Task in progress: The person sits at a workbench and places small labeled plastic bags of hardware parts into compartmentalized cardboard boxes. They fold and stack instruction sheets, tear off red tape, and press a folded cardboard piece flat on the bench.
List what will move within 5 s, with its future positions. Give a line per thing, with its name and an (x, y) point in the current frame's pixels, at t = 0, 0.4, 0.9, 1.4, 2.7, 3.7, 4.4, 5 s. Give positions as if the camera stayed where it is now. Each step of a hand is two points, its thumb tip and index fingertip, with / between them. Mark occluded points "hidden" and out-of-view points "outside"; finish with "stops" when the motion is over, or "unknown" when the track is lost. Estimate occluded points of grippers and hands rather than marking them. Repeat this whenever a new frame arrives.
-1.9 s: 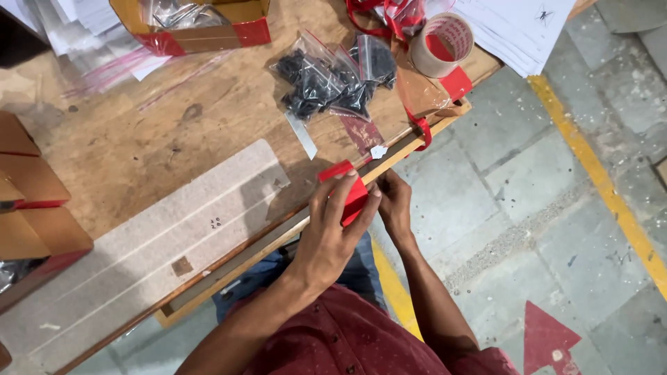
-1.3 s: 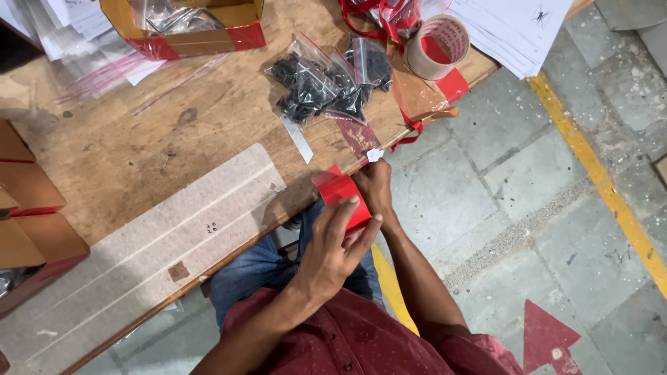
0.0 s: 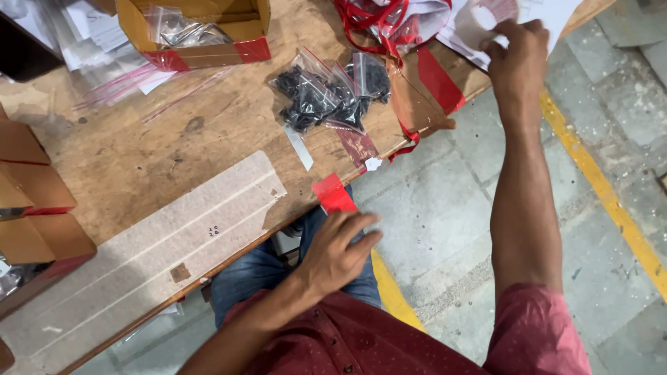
pale tape roll with printed core: (487, 19) outside stops
brown tape scrap: (417, 102) (418, 91) (426, 74) (424, 69) (489, 1) (544, 202) (489, 203) hidden
tangle of red ribbon: (384, 21) (388, 3) (409, 8) hidden (386, 5) (358, 17) stops
left hand: (370, 242)/(378, 233) (380, 59)/(411, 33) (379, 17)/(395, 3) unknown
right hand: (491, 53)/(497, 29) (443, 91)/(439, 69) (438, 116)/(436, 112) (441, 105)/(447, 104) outside/(534, 0) (570, 217)/(558, 233) (469, 201)/(496, 185) (467, 202)/(475, 163)

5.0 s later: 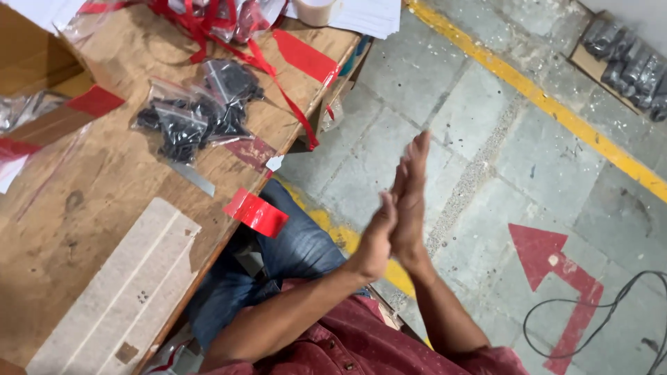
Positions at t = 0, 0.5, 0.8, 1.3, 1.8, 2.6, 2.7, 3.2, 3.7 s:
left hand: (380, 194)/(394, 157) (375, 192)/(381, 152) (373, 236)/(370, 180) (316, 267)/(319, 240) (247, 310)/(246, 297) (193, 276)/(188, 268) (191, 276)/(186, 269) (196, 283)/(189, 276) (201, 286)/(190, 278)
right hand: (405, 194)/(408, 150) (399, 227)/(398, 189) (385, 210)/(378, 203) (410, 190)/(420, 180) (330, 221)/(329, 210) (318, 209)/(324, 189) (323, 214)/(328, 196) (328, 219)/(330, 205) (368, 195)/(370, 190)

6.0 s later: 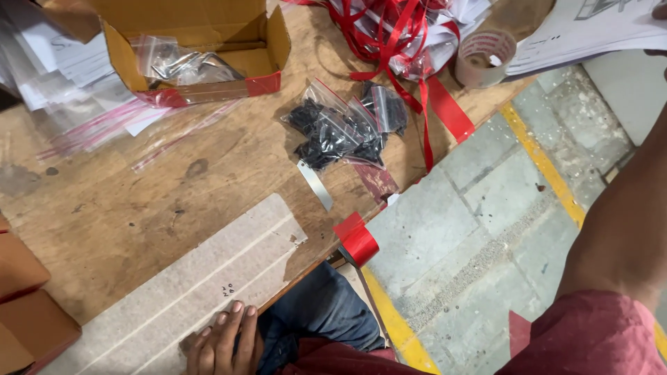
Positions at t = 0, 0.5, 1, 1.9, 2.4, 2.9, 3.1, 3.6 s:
stack of instruction sheets: (589, 26) (528, 78) (414, 175) (184, 253) (181, 260) (171, 273) (124, 291) (71, 254)
single instruction booklet: hidden hidden hidden (169, 263) (174, 266) (162, 284) (144, 332) (181, 326)
left hand: (256, 324)/(253, 310) (245, 313)/(245, 303) (224, 366)/(200, 351) outside/(209, 362) outside/(217, 359) outside/(199, 365) outside outside/(118, 349)

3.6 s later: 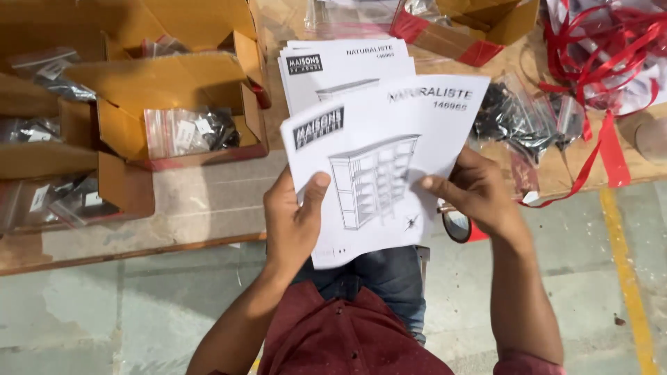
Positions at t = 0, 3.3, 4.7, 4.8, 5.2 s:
single instruction booklet: (375, 172) (378, 122) (362, 153) (362, 153) (360, 162)
left hand: (329, 178)/(330, 158) (333, 176)/(332, 163) (296, 163)/(330, 140) (309, 159)/(333, 141) (327, 160)/(345, 149)

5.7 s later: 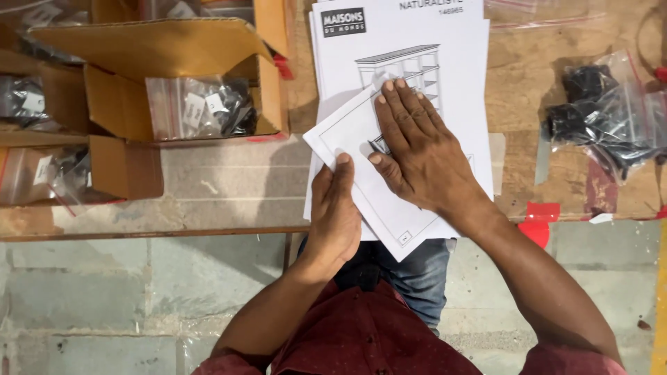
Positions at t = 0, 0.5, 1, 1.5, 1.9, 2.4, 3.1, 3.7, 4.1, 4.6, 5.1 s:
single instruction booklet: (384, 167) (390, 185) (395, 226) (408, 296) outside (459, 344) (429, 366) (410, 362) (432, 336) outside outside
left hand: (343, 159)/(361, 145) (350, 158)/(366, 144) (419, 267)/(380, 223) (492, 355)/(487, 343) outside (388, 360)/(394, 348) (362, 349)/(396, 324) outside/(394, 359) outside/(400, 311) outside outside
right hand: (373, 156)/(382, 101) (439, 216)/(443, 182) (460, 253)/(466, 244) (477, 333)/(484, 319) outside (474, 337)/(472, 317) (469, 349)/(457, 350) (430, 332)/(439, 290) (455, 324)/(502, 294) outside outside

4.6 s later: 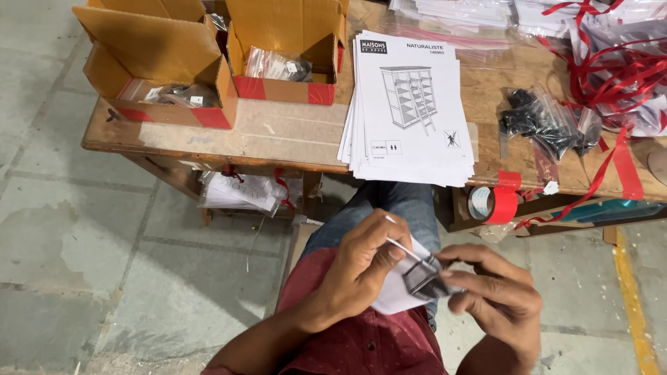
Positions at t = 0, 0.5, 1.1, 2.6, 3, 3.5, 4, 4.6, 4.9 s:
single instruction booklet: (410, 276) (407, 288) (418, 267) (408, 231) (408, 218) (361, 165) (362, 169) (379, 149) (370, 156)
left hand: (401, 245)/(406, 247) (408, 262)/(411, 261) (429, 254)/(425, 235) (389, 215)/(392, 219) (390, 215)/(395, 197) (349, 169)/(351, 161) (331, 151)/(345, 143) (338, 150)/(343, 138) (309, 169)/(337, 145)
right hand: (449, 296)/(449, 272) (445, 301)/(453, 290) (470, 258)/(477, 264) (432, 229)/(429, 224) (406, 213)/(414, 212) (357, 157)/(366, 158) (376, 177)/(377, 173) (402, 157)/(391, 145) (412, 165)/(399, 147)

